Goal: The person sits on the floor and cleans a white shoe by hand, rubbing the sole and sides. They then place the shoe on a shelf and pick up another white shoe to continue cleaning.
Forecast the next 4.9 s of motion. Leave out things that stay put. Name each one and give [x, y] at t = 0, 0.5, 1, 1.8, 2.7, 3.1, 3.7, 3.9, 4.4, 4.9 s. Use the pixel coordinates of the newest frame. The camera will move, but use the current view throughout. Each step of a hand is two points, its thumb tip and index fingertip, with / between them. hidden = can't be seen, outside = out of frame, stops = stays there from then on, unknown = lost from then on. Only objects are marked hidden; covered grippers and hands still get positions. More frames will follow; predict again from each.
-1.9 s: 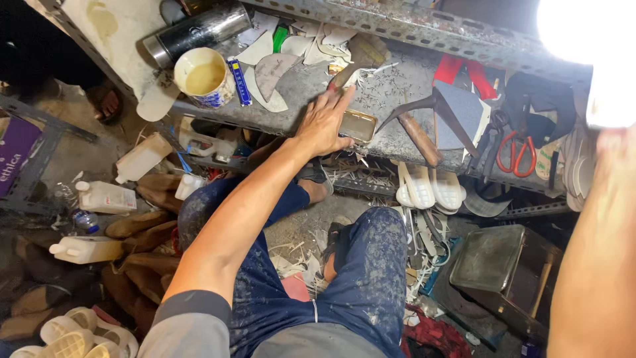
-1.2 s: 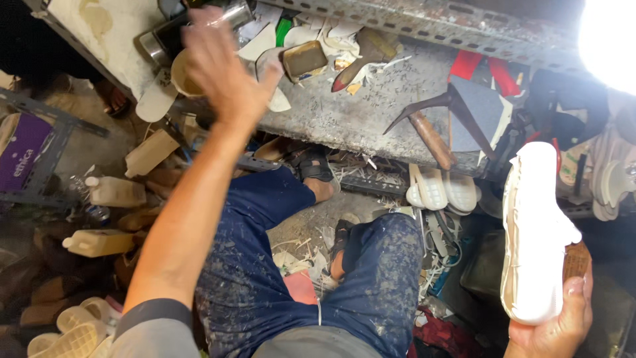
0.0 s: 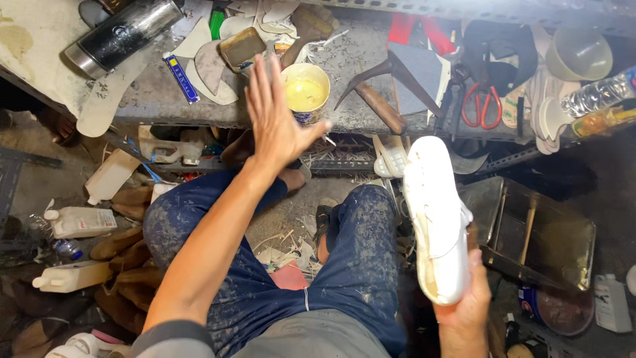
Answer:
white shoe on a wooden last: [437, 221] [288, 274] [260, 277] [236, 262] [264, 303] [277, 309] [277, 306] [276, 308] [274, 308] [271, 304]
left hand: [334, 131]/[272, 70] [261, 255]/[280, 227] [234, 257]/[283, 253] [200, 254]/[253, 236] [253, 337]/[253, 273] [266, 349]/[268, 283] [267, 350]/[270, 284] [266, 348]/[271, 284] [266, 346]/[267, 283] [261, 327]/[263, 268]
right hand: [476, 259]/[458, 227] [353, 226]/[384, 182] [306, 134]/[307, 91] [299, 135]/[314, 107] [321, 302]/[325, 252] [315, 333]/[298, 302] [324, 297]/[309, 261] [319, 299]/[302, 262] [317, 328]/[299, 300] [311, 317]/[297, 300]

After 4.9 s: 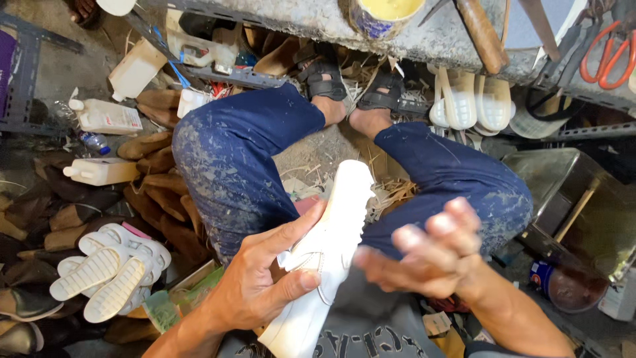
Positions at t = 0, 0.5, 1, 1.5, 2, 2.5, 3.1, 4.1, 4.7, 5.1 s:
white shoe on a wooden last: [326, 259] [325, 262] [323, 264] [319, 268] [316, 268] [322, 264] [329, 255] [330, 259] [324, 260] [302, 240]
left hand: [315, 282]/[319, 215] [315, 263]/[326, 206] [309, 259]/[323, 206] [308, 259]/[322, 206] [300, 257]/[317, 208] [303, 266]/[324, 209] [311, 287]/[323, 225] [311, 301]/[325, 243] [307, 296]/[319, 238] [284, 255]/[293, 197]
right hand: [367, 279]/[357, 261] [373, 296]/[354, 267] [372, 286]/[357, 251] [365, 307]/[340, 280] [356, 304]/[335, 278] [371, 284]/[351, 230] [395, 297]/[363, 244] [403, 299]/[367, 247] [400, 273]/[367, 222] [427, 161]/[420, 125]

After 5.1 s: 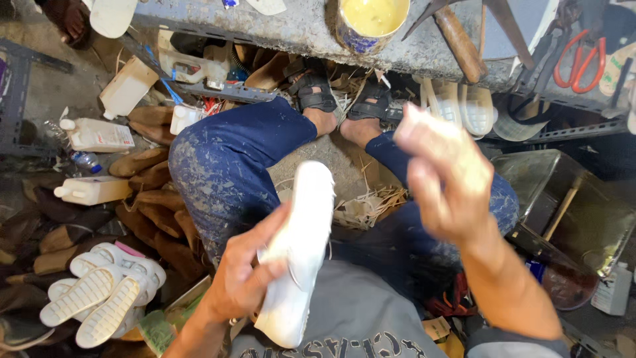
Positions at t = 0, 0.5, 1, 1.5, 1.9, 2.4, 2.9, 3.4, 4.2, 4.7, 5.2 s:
white shoe on a wooden last: [298, 251] [280, 223] [273, 215] [308, 238] [318, 242] [325, 263] [324, 265] [326, 259] [331, 253] [334, 266] [328, 251]
left hand: [281, 266]/[286, 209] [253, 213]/[263, 175] [239, 203]/[248, 160] [286, 223]/[290, 170] [298, 238]/[302, 178] [311, 244]/[321, 195] [313, 245]/[326, 196] [318, 239]/[327, 191] [324, 243]/[331, 196] [333, 255]/[344, 208] [318, 231]/[324, 189]
right hand: [412, 168]/[403, 134] [354, 67]/[367, 9] [391, 86]/[394, 51] [354, 317]/[331, 257] [383, 351]/[351, 313] [375, 306]/[356, 264] [372, 305]/[352, 261] [377, 299]/[348, 269] [420, 242]/[427, 227] [397, 225]/[408, 192] [417, 254]/[450, 213]

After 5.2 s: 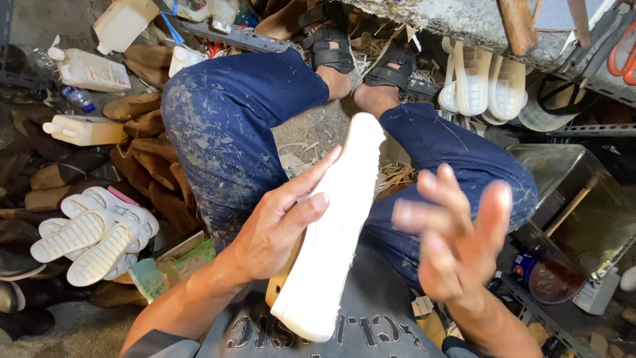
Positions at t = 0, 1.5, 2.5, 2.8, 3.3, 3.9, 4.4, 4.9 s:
white shoe on a wooden last: [333, 227] [335, 219] [338, 211] [338, 203] [335, 203] [333, 202] [333, 214] [329, 225]
left hand: [325, 204]/[336, 157] [326, 201]/[335, 150] [328, 197]/[337, 143] [327, 191]/[336, 137] [331, 183]/[336, 134] [331, 169]/[339, 129] [332, 169]/[340, 145] [334, 181]/[344, 169]
right hand: [431, 242]/[483, 203] [379, 287]/[361, 234] [375, 284]/[357, 238] [364, 315]/[349, 275] [368, 330]/[347, 297] [357, 317]/[343, 301] [366, 315]/[346, 294] [366, 314]/[347, 278]

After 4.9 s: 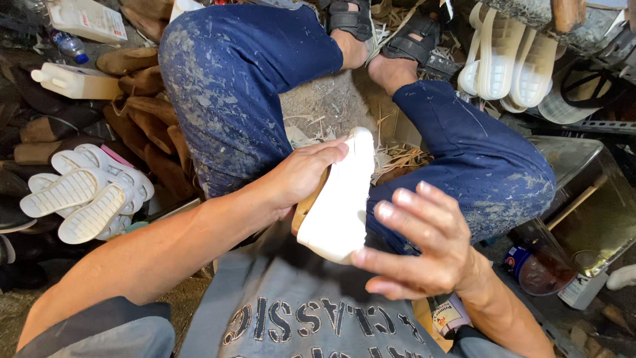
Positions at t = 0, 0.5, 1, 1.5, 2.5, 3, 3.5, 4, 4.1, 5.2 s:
white shoe on a wooden last: [336, 201] [335, 204] [353, 175] [355, 182] [351, 185] [350, 193] [348, 197] [348, 199] [345, 196] [322, 124]
left hand: [346, 155]/[356, 143] [344, 158]/[357, 150] [351, 152]/[360, 97] [353, 166]/[363, 107] [350, 166]/[363, 112] [352, 173]/[368, 120] [351, 170]/[369, 124] [352, 163]/[371, 129] [351, 160]/[369, 128] [317, 140]/[320, 100]
right hand: [372, 296]/[355, 257] [374, 298]/[353, 256] [388, 333]/[359, 280] [386, 323]/[357, 270] [385, 296]/[358, 247] [398, 259]/[385, 216] [422, 249]/[424, 212] [385, 237]/[399, 212] [384, 255]/[389, 234] [441, 101]/[442, 72]

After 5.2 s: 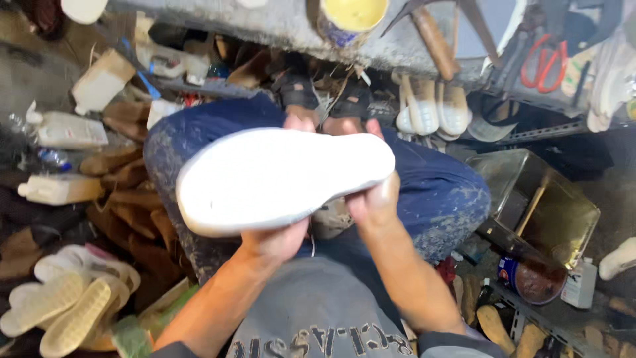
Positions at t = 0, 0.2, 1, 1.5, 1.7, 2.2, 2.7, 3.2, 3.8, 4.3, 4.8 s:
white shoe on a wooden last: [283, 179] [305, 188] [262, 172] [291, 208] [299, 218] [311, 229] [299, 212] [297, 207] [299, 206] [305, 213] [305, 215]
left hand: [280, 192]/[277, 162] [286, 199]/[294, 190] [231, 156]/[258, 143] [269, 237]/[264, 192] [276, 250]/[270, 200] [289, 261]/[279, 205] [279, 215]/[274, 189] [287, 204]/[277, 182] [289, 204]/[278, 182] [287, 225]/[272, 193] [285, 235]/[271, 196]
right hand: [372, 145]/[369, 123] [387, 75]/[422, 33] [368, 50]/outside [330, 255]/[333, 207] [331, 268]/[332, 257] [368, 280]/[357, 229] [330, 243]/[326, 234] [340, 214]/[337, 190] [331, 227]/[328, 212] [355, 263]/[339, 227] [370, 250]/[352, 207]

